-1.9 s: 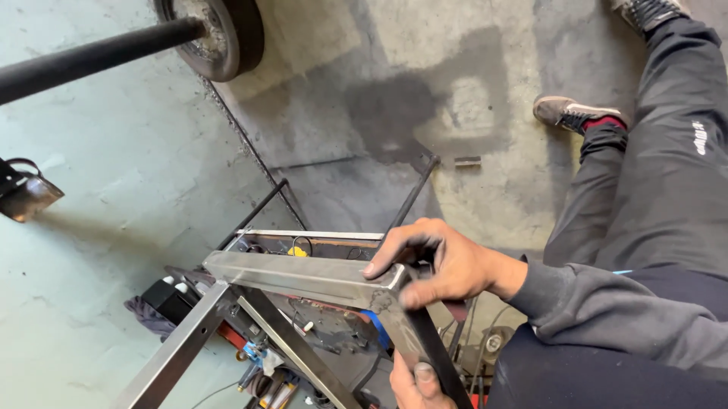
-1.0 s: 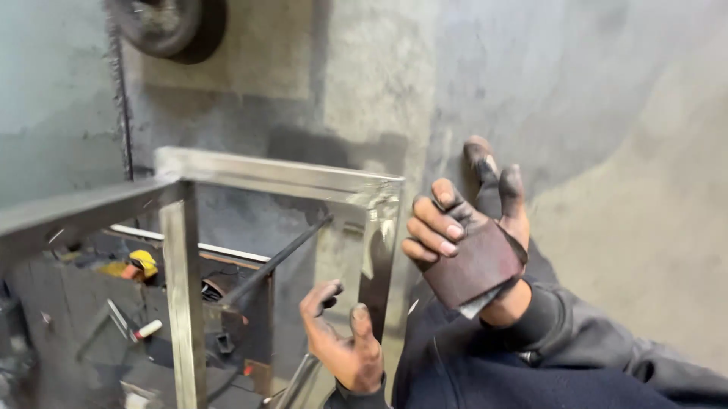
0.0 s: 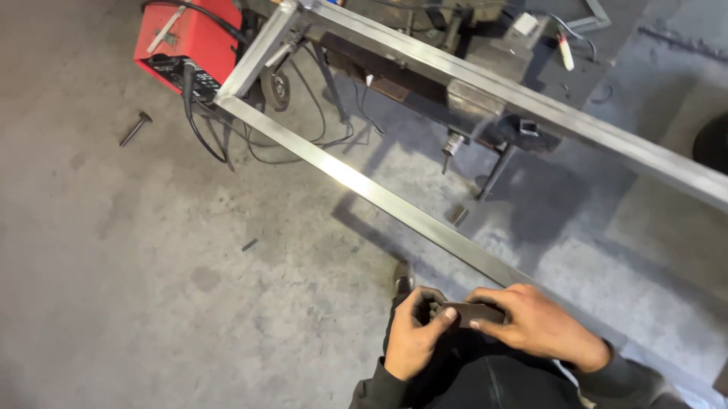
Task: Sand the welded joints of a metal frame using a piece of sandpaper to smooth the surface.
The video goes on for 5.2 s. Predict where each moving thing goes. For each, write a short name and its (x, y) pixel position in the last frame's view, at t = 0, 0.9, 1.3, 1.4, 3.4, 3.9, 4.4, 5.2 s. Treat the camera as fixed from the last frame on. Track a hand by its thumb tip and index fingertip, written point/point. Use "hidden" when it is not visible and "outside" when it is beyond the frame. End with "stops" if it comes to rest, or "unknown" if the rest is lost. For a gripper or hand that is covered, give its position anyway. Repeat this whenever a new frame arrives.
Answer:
folded reddish-brown sandpaper: (468, 315) (499, 238) (474, 194) (481, 188) hidden (622, 268) outside outside
left hand: (452, 315)/(447, 305) (363, 181)/(358, 173) (395, 216)/(398, 199) (398, 226)/(404, 209) unknown
right hand: (479, 328)/(471, 309) (491, 243)/(503, 238) (464, 203)/(475, 196) (473, 198)/(485, 193) outside unknown

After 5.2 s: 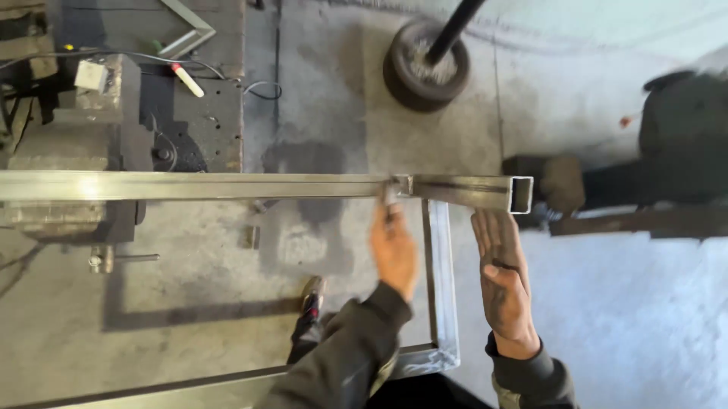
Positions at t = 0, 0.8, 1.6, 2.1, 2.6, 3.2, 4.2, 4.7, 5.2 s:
folded reddish-brown sandpaper: (390, 193) (440, 183) (325, 376) outside outside outside outside hidden hidden
left hand: (399, 219)/(389, 186) (460, 224)/(455, 182) outside/(328, 380) outside outside outside outside outside outside
right hand: (485, 274)/(496, 204) (550, 267)/(498, 202) (509, 175)/(448, 152) (447, 314)/(426, 260) outside outside outside outside outside

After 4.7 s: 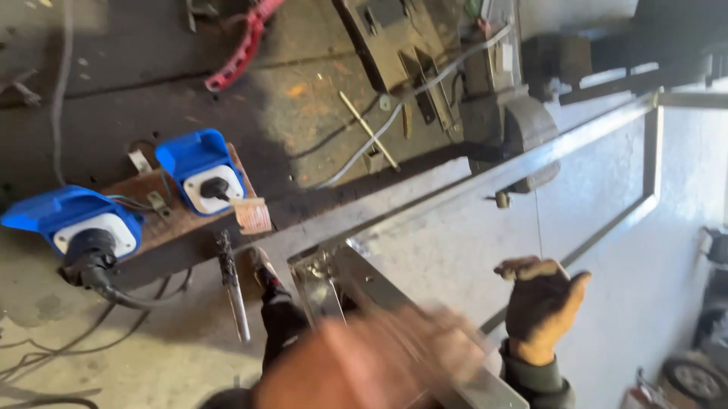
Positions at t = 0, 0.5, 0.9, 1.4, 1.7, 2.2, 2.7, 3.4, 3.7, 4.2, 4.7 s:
folded reddish-brown sandpaper: hidden hidden hidden hidden (358, 256) (366, 276) (325, 227) hidden hidden hidden hidden
left hand: (411, 357)/(456, 331) (403, 344)/(435, 318) (426, 355)/(458, 337) (389, 342)/(418, 300) (371, 307)/(397, 281) (343, 293)/(356, 257) (348, 271)/(348, 263) (347, 280)/(349, 264) (338, 280)/(343, 267) (335, 279)/(339, 270) (343, 288)/(356, 270)
right hand: (595, 280)/(525, 284) (578, 273)/(515, 278) (577, 280)/(521, 284) (545, 276)/(527, 293) (541, 269)/(536, 288) (530, 266)/(517, 270) (388, 188)/(387, 185) (379, 192)/(380, 193) (379, 190)/(379, 193) (382, 192)/(381, 196) (381, 190)/(379, 189)

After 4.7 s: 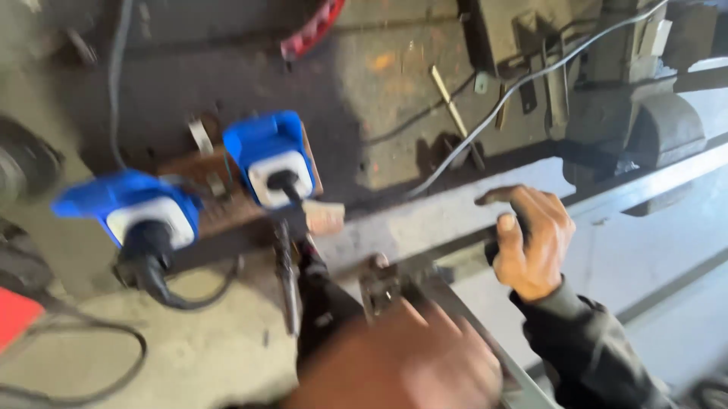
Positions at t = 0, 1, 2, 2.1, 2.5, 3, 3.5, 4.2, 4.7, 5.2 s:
left hand: (439, 343)/(457, 320) (492, 380)/(504, 370) (364, 283)/(374, 262) (488, 362)/(477, 357) (401, 288)/(411, 291) unknown
right hand: (494, 212)/(479, 202) (500, 220)/(484, 201) (496, 219)/(480, 197) (495, 209)/(479, 186) (495, 217)/(480, 193) (505, 214)/(486, 185) (493, 222)/(479, 195) (495, 223)/(480, 192) (499, 228)/(474, 193) (525, 338)/(535, 353)

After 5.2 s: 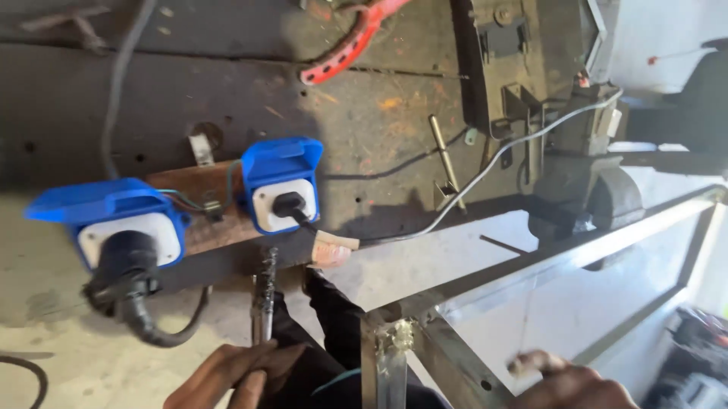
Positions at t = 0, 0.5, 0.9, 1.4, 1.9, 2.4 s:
folded reddish-brown sandpaper: (284, 366) (438, 297) (448, 324) outside outside outside
left hand: (262, 372)/(282, 353) (450, 343)/(462, 322) (452, 378)/(477, 356) outside/(318, 391) outside outside
right hand: (518, 389)/(528, 406) (526, 302)/(459, 252) (521, 297)/(460, 252) (496, 303)/(468, 273) (488, 342)/(502, 304) (603, 308)/(650, 273)

